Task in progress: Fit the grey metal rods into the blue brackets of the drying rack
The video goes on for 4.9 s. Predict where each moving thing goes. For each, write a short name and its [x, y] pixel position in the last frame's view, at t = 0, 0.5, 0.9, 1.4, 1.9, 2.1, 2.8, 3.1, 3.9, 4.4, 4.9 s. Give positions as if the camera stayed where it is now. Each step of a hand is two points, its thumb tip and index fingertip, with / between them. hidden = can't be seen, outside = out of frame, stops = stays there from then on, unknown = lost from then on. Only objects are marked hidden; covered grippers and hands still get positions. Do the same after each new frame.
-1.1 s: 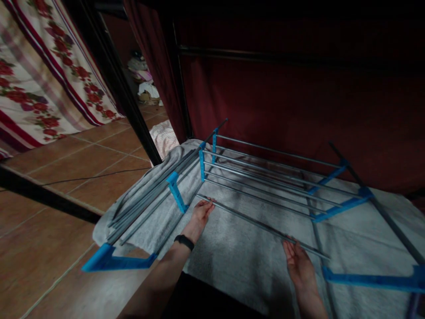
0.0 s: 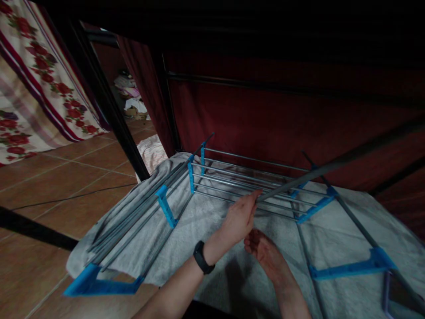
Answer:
grey metal rod: [282, 189] [243, 220] [240, 225] [242, 227] [242, 230] [243, 229] [251, 228] [246, 233] [233, 244] [234, 246] [232, 243]
left hand: [256, 210]/[263, 195] [226, 223]/[234, 217] [220, 222]/[226, 220] [222, 225]/[224, 223] [223, 227]/[225, 225] [223, 227]/[226, 226] [235, 230]/[237, 228] [230, 237]/[233, 235] [220, 247]/[224, 244] [226, 249]/[226, 246] [223, 245]/[224, 244]
right hand: [253, 234]/[249, 231] [284, 232]/[285, 228] [284, 235]/[290, 242] [292, 237]/[296, 244] [294, 241]/[300, 249] [297, 241]/[302, 250] [316, 229]/[321, 236] [306, 237]/[310, 238] [293, 254]/[297, 261] [296, 258]/[300, 265] [293, 251]/[296, 259]

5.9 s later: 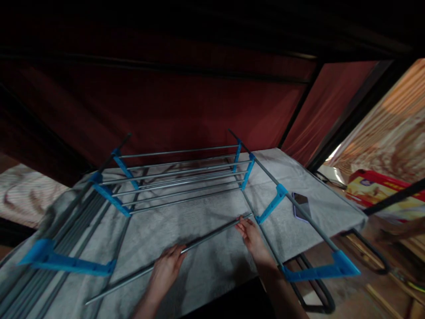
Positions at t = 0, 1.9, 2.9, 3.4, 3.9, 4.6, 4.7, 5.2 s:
grey metal rod: [191, 245] [196, 221] [152, 194] [229, 205] [221, 227] [202, 245] stops
left hand: [184, 252]/[188, 248] [161, 231]/[166, 233] [160, 207]/[165, 197] [213, 219]/[220, 208] [222, 233]/[226, 222] [207, 246]/[213, 236] stops

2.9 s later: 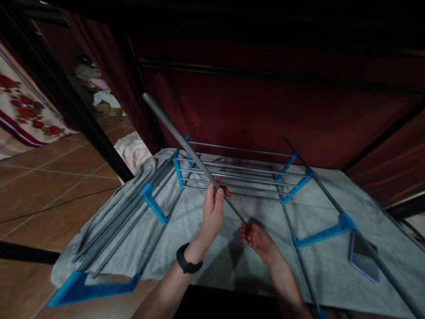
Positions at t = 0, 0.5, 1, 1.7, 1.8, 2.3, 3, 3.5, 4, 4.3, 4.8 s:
grey metal rod: [210, 176] [287, 211] [266, 228] [237, 236] [234, 235] [232, 235] [232, 232] stops
left hand: [222, 189]/[224, 182] [262, 217]/[270, 210] [261, 234]/[267, 226] [240, 240]/[246, 234] [238, 240]/[244, 235] [235, 240]/[242, 236] [234, 240]/[244, 235] [236, 238]/[244, 235] [234, 236]/[244, 233] [234, 237]/[244, 233] [237, 239]/[245, 235]
right hand: [249, 222]/[245, 225] [269, 227]/[267, 226] [276, 235]/[276, 233] [284, 245]/[283, 245] [287, 245]/[286, 247] [301, 250]/[304, 243] [298, 246]/[298, 240] stops

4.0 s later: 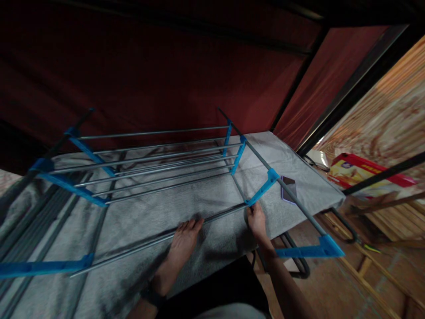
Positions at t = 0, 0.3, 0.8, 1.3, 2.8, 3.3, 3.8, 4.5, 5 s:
drying rack with blue brackets: [177, 176] [178, 176] [178, 177] [177, 177] [175, 175] [175, 175] [173, 177] [177, 167] [178, 166]
left hand: [191, 231]/[202, 221] [191, 232]/[202, 221] [194, 233]/[203, 223] [214, 211]/[217, 209] [224, 204]/[226, 201] [101, 257]/[89, 257] [76, 263]/[73, 262] [84, 247]/[85, 244] [89, 242]/[91, 239]
right hand: [249, 209]/[248, 202] [249, 209]/[249, 202] [249, 210]/[249, 204] [252, 215]/[252, 215] [248, 207]/[249, 205] [246, 196]/[246, 198] [246, 197]/[245, 199] [248, 192]/[247, 193] [245, 187]/[245, 189]

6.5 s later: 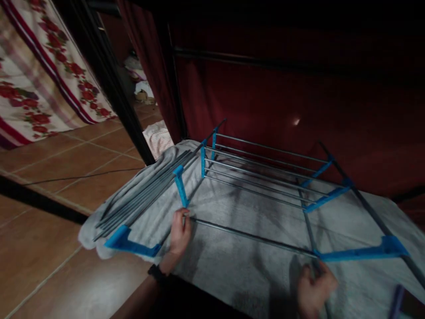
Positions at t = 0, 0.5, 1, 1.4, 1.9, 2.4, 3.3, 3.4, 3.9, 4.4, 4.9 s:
grey metal rod: [242, 233] [237, 231] [238, 226] [241, 225] [248, 232] [252, 239] [258, 244] [260, 243] [274, 242] [244, 225] [279, 213]
left hand: [189, 216]/[190, 211] [204, 228]/[214, 222] [208, 221]/[216, 216] [207, 221]/[214, 218] [207, 228]/[209, 224] [207, 234]/[207, 228] [217, 237]/[217, 232] [220, 237]/[221, 233] [228, 238]/[229, 237] [251, 229]/[253, 225] [256, 217]/[257, 209]

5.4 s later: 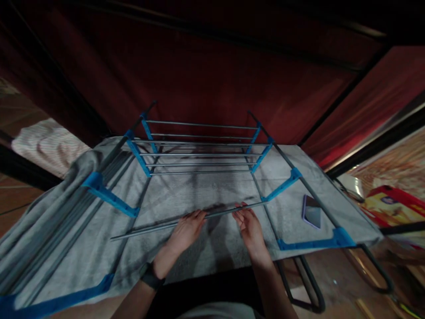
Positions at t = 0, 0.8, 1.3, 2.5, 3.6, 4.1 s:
grey metal rod: [199, 217] [211, 217] [212, 216] [213, 214] [209, 215] [210, 215]
left hand: [204, 220]/[207, 219] [181, 228]/[181, 226] [179, 227]/[179, 225] [152, 219]/[146, 216] stops
right hand: [242, 210]/[243, 206] [261, 209]/[263, 210] [265, 207]/[267, 209] unknown

